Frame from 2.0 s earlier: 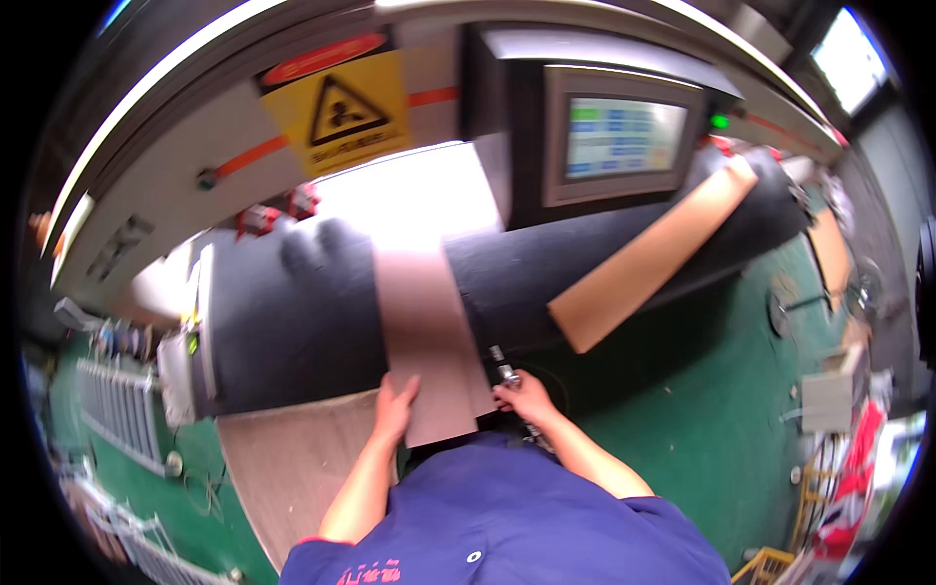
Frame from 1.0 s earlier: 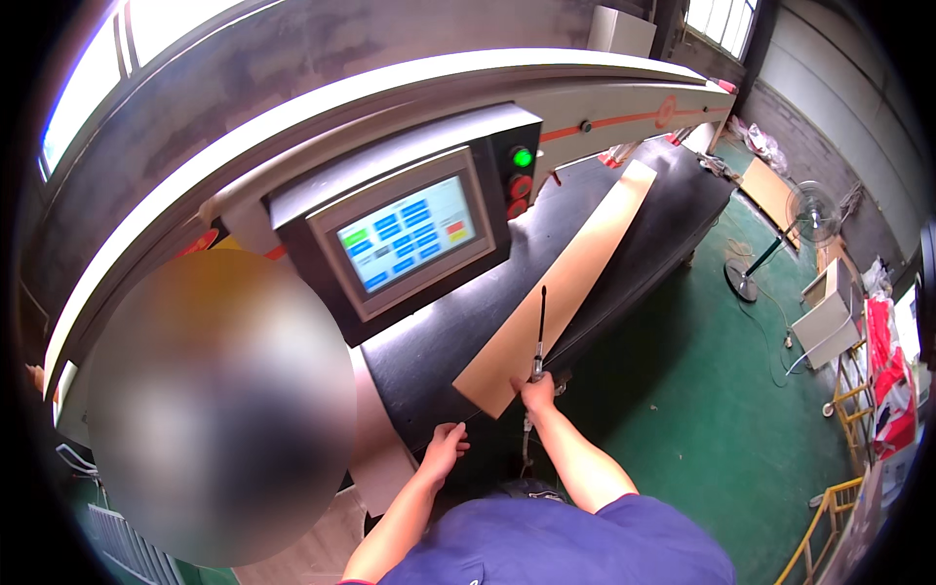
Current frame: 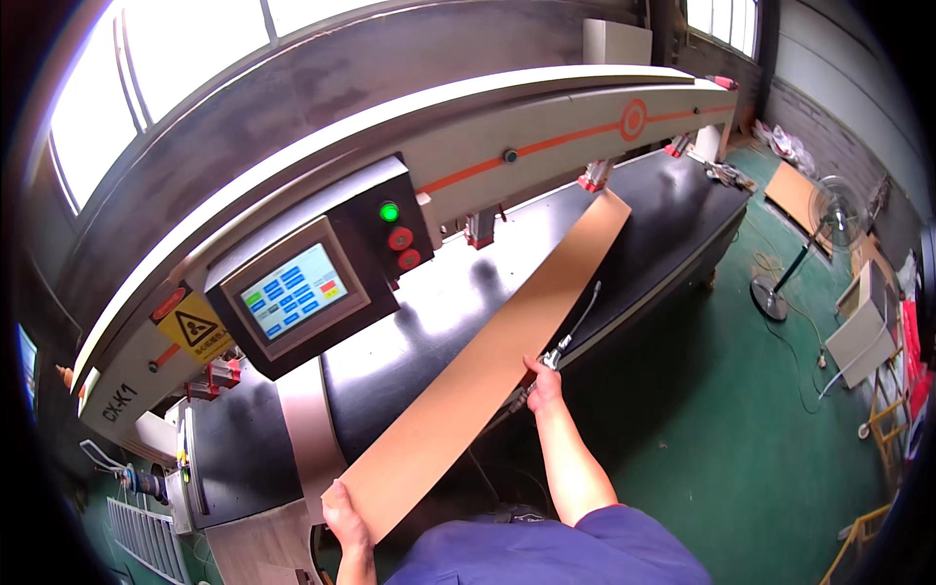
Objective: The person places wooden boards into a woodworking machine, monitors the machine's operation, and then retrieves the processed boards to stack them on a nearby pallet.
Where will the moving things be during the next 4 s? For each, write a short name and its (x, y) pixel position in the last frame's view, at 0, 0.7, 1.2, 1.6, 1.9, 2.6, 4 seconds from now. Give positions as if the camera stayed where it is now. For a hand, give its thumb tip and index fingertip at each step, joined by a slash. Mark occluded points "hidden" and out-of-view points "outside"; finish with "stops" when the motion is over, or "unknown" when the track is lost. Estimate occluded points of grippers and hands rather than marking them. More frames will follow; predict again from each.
long tan wooden board: (502, 348) (455, 321) (346, 204) (310, 156) (318, 123) (328, 131) hidden
air blow gun with hose: (553, 355) (583, 321) (497, 137) (446, 86) (467, 92) (525, 270) (435, 475)
left hand: (336, 487)/(340, 484) (247, 456)/(269, 447) (135, 349)/(159, 332) (124, 295)/(142, 289) (135, 238)/(141, 238) (169, 223)/(165, 220) (355, 485)/(318, 475)
right hand: (525, 358)/(528, 353) (527, 312)/(547, 311) (442, 153)/(458, 145) (404, 112)/(419, 115) (432, 113)/(437, 122) (495, 288)/(501, 293) (426, 488)/(444, 487)

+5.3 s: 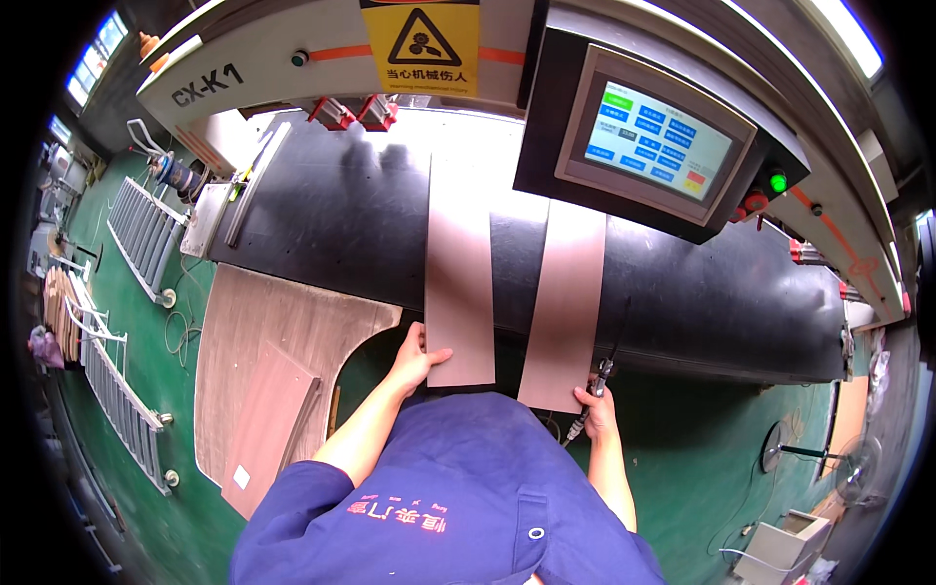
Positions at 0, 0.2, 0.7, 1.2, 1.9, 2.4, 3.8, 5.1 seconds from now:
air blow gun with hose: (600, 382) (590, 383) (551, 380) (545, 378) (558, 375) (563, 379) (600, 360) (599, 353)
short brown wood-grain panel: (459, 263) (469, 266) (505, 282) (514, 271) (509, 293) (527, 292) (601, 313) (593, 315)
short brown wood-grain panel: (566, 300) (563, 303) (554, 312) (545, 306) (557, 314) (557, 314) (618, 319) (609, 320)
left hand: (450, 349)/(436, 330) (455, 347)/(443, 323) (486, 362)/(491, 337) (468, 340)/(469, 311) (444, 341)/(449, 313) (469, 334)/(468, 304) (568, 396)/(562, 349) (566, 397)/(558, 342)
right hand: (574, 392)/(578, 376) (566, 392)/(573, 376) (527, 391)/(535, 381) (528, 386)/(529, 377) (542, 380)/(543, 370) (546, 379)/(547, 371) (594, 359)/(577, 349) (586, 349)/(582, 342)

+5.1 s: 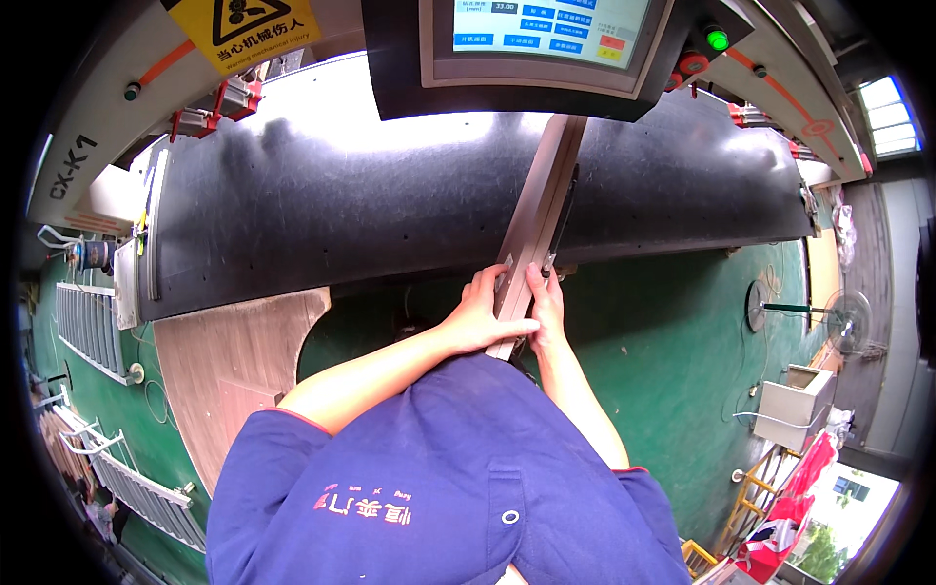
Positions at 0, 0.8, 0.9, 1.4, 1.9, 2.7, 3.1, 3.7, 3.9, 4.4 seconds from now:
air blow gun with hose: (550, 265) (558, 288) (569, 292) (623, 283) (649, 250) (466, 319) (436, 294) (361, 357) (362, 360) (352, 364)
short brown wood-grain panel: (529, 227) (523, 236) (539, 237) (624, 239) (656, 206) stops
short brown wood-grain panel: (550, 227) (513, 238) (530, 239) (618, 242) (650, 213) hidden hidden hidden hidden hidden
brown panel with white label: (246, 399) (246, 399) (246, 399) (246, 399) (246, 399) (246, 399) (246, 399) (214, 410) (210, 379) (204, 341)
left hand: (528, 324)/(502, 266) (460, 312)/(486, 277) (473, 308)/(501, 281) (473, 295)/(478, 303) (437, 316)/(443, 318) (427, 349)/(431, 347) (305, 437)/(256, 434) (249, 407)/(213, 386) (232, 360)/(204, 348) (239, 377)/(219, 366)
right hand: (534, 266)/(528, 257) (527, 299)/(527, 283) (538, 303)/(537, 289) (602, 274)/(601, 268) (628, 249)/(626, 257) (469, 337)/(483, 340) (432, 317)/(450, 321) (361, 377)/(375, 375) (361, 378)/(373, 378) (354, 383)/(365, 381)

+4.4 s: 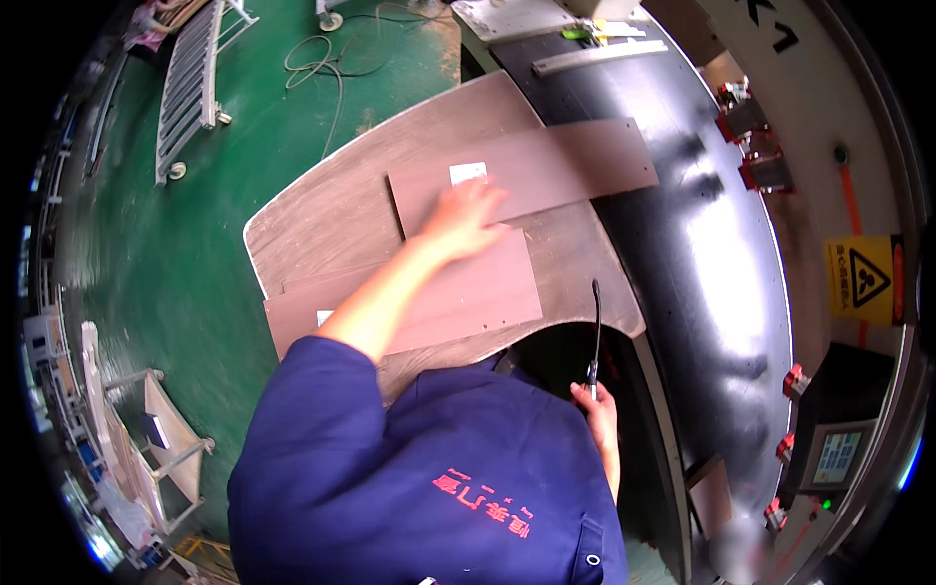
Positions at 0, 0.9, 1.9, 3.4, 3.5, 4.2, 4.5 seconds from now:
air blow gun with hose: (592, 377) (608, 345) (689, 346) (654, 393) (654, 395) (662, 332) (668, 313)
brown panel with white label: (529, 170) (533, 166) (533, 166) (533, 166) (533, 166) (563, 155) (604, 154)
brown panel with white label: (424, 300) (434, 333) (425, 261) (641, 282) (631, 283) (646, 253) (647, 229)
left hand: (501, 229)/(498, 192) (444, 376)/(461, 297) (513, 411)/(479, 199) (672, 235)/(700, 264) (649, 227)/(667, 248) (499, 203)/(476, 149) (551, 198)/(535, 152)
right hand: (573, 384)/(580, 394) (592, 358)/(596, 363) (680, 351)/(663, 349) (634, 401)/(635, 380) (634, 400)/(635, 377) (641, 329)/(646, 318) (646, 310)/(654, 300)

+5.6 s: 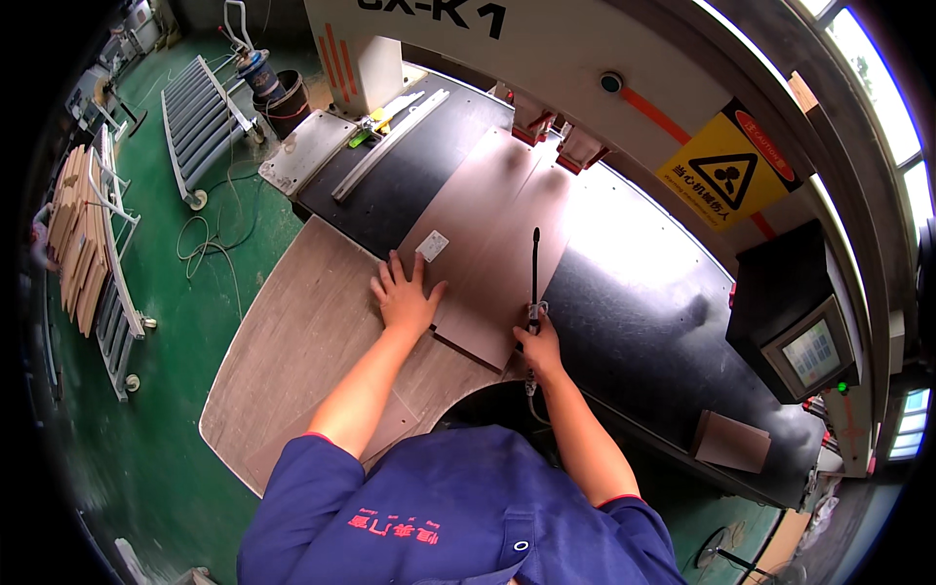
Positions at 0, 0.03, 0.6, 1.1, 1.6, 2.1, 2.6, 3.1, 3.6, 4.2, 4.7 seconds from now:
air blow gun with hose: (534, 316) (534, 316) (568, 321) (572, 357) (563, 357) (571, 381) (567, 394) (573, 391) (570, 404) (571, 396) (584, 416)
brown panel with white label: (465, 208) (465, 208) (471, 193) (475, 177) (474, 181) (479, 184) (473, 190) (473, 189) (473, 186) (477, 193) (478, 193)
brown panel with white label: (512, 260) (512, 260) (524, 239) (528, 224) (528, 226) (534, 228) (527, 233) (531, 229) (531, 229) (536, 232) (538, 236)
left hand: (446, 288)/(421, 255) (448, 291)/(426, 256) (483, 288)/(470, 248) (495, 267)/(481, 230) (496, 260)/(479, 231) (492, 255)/(477, 230) (508, 241)/(488, 208) (504, 235)/(489, 207) (515, 235)/(503, 205) (523, 238)/(508, 205) (577, 158)/(571, 125)
right hand: (515, 328)/(530, 309) (516, 327)/(532, 308) (543, 324)/(546, 319) (546, 359)/(550, 353) (536, 362)/(538, 357) (544, 381)/(547, 375) (542, 393)/(546, 387) (549, 390)/(552, 384) (547, 401)/(549, 395) (547, 398)/(549, 392) (562, 414)/(564, 409)

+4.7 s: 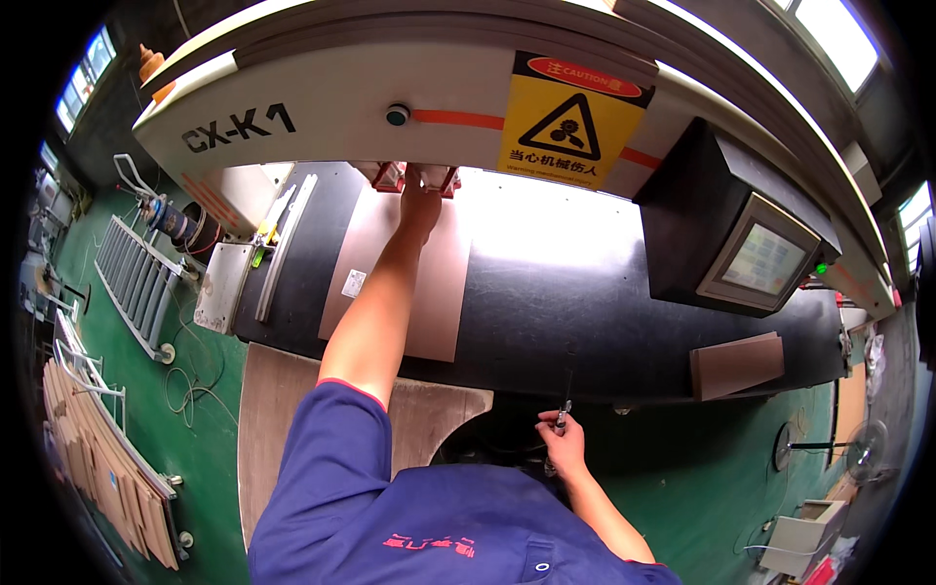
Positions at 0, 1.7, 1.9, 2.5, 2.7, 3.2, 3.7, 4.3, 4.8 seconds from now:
air blow gun with hose: (563, 417) (556, 417) (562, 428) (578, 413) (577, 424) (563, 423) (582, 429) (576, 415) (585, 413)
brown panel with white label: (369, 263) (364, 259) (366, 262) (365, 263) (367, 259) (369, 265) (368, 267) (403, 358) (403, 358)
left hand: (441, 185)/(424, 155) (429, 285)/(391, 263) (433, 264)/(391, 246) (416, 260)/(389, 248) (395, 262)/(382, 252) (369, 343)/(357, 318) (385, 351)/(373, 329) (420, 189)/(387, 136) (398, 166)/(390, 116)
right hand: (540, 424)/(541, 418) (534, 429)/(533, 422) (540, 439)/(540, 432) (557, 422)/(556, 415) (557, 432)/(555, 425) (543, 433)/(540, 426) (561, 435)/(559, 427) (556, 422)/(553, 415) (564, 418)/(562, 410)

